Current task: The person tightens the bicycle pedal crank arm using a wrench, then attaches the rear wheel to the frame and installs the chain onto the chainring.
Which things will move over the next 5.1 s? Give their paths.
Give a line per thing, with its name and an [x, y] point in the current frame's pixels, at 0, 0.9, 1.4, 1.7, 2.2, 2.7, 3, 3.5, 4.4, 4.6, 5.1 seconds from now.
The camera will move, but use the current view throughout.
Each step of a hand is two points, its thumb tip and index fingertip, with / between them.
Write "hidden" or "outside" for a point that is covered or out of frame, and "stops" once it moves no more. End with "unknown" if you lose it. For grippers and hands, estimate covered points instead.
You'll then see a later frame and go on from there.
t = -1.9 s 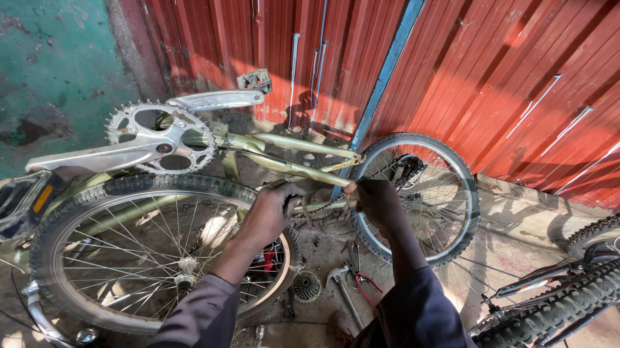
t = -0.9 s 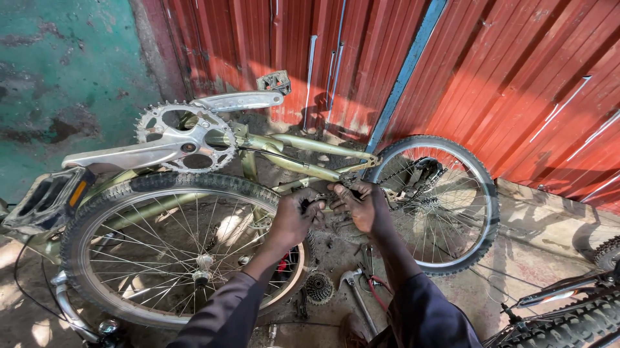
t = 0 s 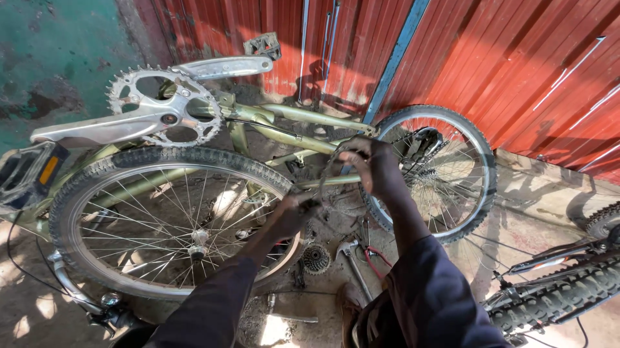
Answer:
bicycle chain: [324, 179] [314, 189] [327, 179] [312, 187] [306, 164] [311, 166] [327, 155] [281, 150] [236, 187] [301, 171] [302, 185]
silver crankset with pedals: [168, 118] [168, 118] [168, 118] [168, 118] [168, 118] [168, 118] [168, 118] [168, 118] [168, 118] [168, 118] [145, 125]
left hand: [321, 209]/[317, 208] [283, 209]/[282, 211] [293, 191]/[294, 174] [291, 185]/[295, 175] [299, 173]/[294, 175] [273, 172]/[270, 167] [249, 199]/[244, 188] [159, 173]/[154, 182] [143, 198]/[141, 181] [103, 197]/[72, 196] [43, 230]/[8, 223]
right hand: [341, 154]/[337, 151] [340, 152]/[338, 145] [344, 146]/[342, 146] [304, 197]/[303, 182] [308, 164]/[303, 164] [324, 179]/[332, 172] [360, 148]/[369, 145] [342, 151]/[354, 149] [229, 142]/[235, 137] [209, 170]/[208, 165] [193, 206]/[196, 203]

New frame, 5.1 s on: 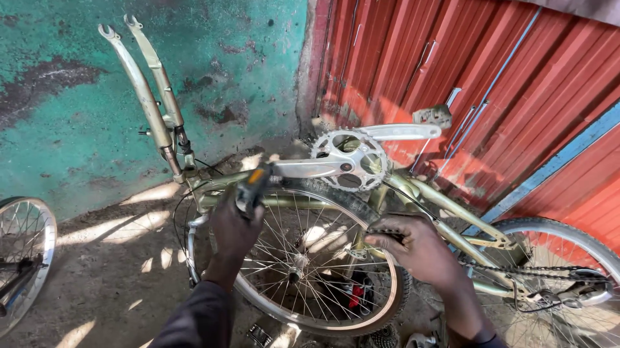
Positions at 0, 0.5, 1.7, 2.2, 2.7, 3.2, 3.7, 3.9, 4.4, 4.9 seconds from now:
bicycle chain: [475, 267] [487, 300] [414, 161] [392, 130] [386, 149] [366, 151] [373, 153] [390, 162] [390, 181] [387, 222]
left hand: [253, 207]/[243, 194] [353, 277]/[343, 257] [339, 157]/[325, 173] [319, 129]/[316, 147] [316, 151]/[302, 158] [316, 179]/[310, 187] [323, 188]/[313, 193] [323, 196]/[317, 194] [333, 199]/[314, 194] [338, 205]/[301, 183]
right hand: [370, 240]/[368, 238] [370, 301]/[374, 293] [433, 172]/[431, 170] [408, 137]/[409, 141] [394, 155]/[392, 152] [370, 144]/[370, 144] [367, 150]/[363, 141] [446, 133]/[432, 103] [396, 171]/[408, 133] [320, 121]/[328, 83]

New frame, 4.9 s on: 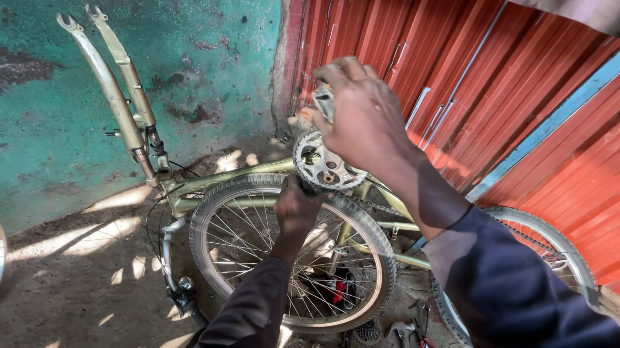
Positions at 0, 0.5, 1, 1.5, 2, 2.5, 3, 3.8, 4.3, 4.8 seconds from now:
bicycle chain: [383, 208] [425, 184] stops
bicycle wheel with worn tan-wall tire: [293, 256] [293, 256] [303, 250] [305, 250] [309, 251] [315, 251] [306, 253] [313, 255] [320, 257] [319, 255]
left hand: [330, 197]/[292, 177] [319, 196]/[294, 179] [305, 182]/[299, 169] [305, 174]/[301, 177] [315, 198]/[298, 182] [317, 179]/[303, 189] [312, 172]/[300, 182] [311, 171]/[304, 169] [309, 175]/[303, 173] [307, 175]/[297, 174]
right hand: [317, 111]/[323, 73] [424, 193]/[422, 192] [369, 235]/[383, 232] [379, 207]/[379, 212] [374, 210]/[371, 211] [345, 226]/[358, 212] [332, 226]/[347, 210] [339, 238]/[362, 220] [342, 240]/[360, 228] [338, 240]/[357, 229]

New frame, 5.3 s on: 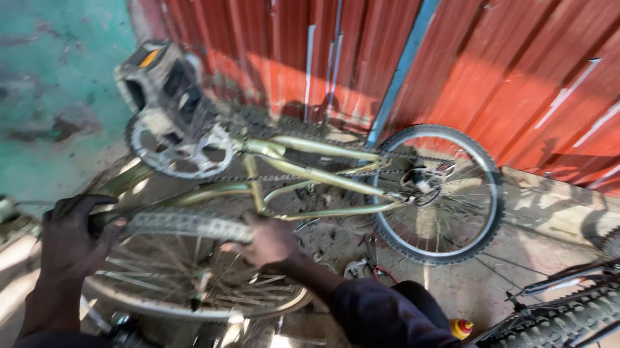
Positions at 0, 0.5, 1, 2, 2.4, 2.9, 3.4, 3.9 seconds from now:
bicycle wheel with worn tan-wall tire: [199, 269] [199, 272] [203, 293] [242, 258] [247, 257] [217, 263] [217, 266] [191, 302]
olive-green bicycle frame: [251, 169] [251, 169] [251, 169] [248, 171] [220, 169] [187, 167] [166, 170] [166, 170]
left hand: [122, 226]/[110, 204] [142, 256]/[123, 237] [60, 222]/[102, 219] [36, 223]/[94, 221] [27, 212]/[83, 210] [29, 209]/[67, 216] [56, 225]/[46, 237] [173, 315]/[200, 317]
right hand: [229, 244]/[250, 221] [257, 233]/[273, 206] [258, 267]/[253, 225] [295, 230]/[296, 210] [304, 220]/[300, 193] [277, 230]/[270, 208] [253, 250]/[262, 223] [203, 314]/[213, 279]

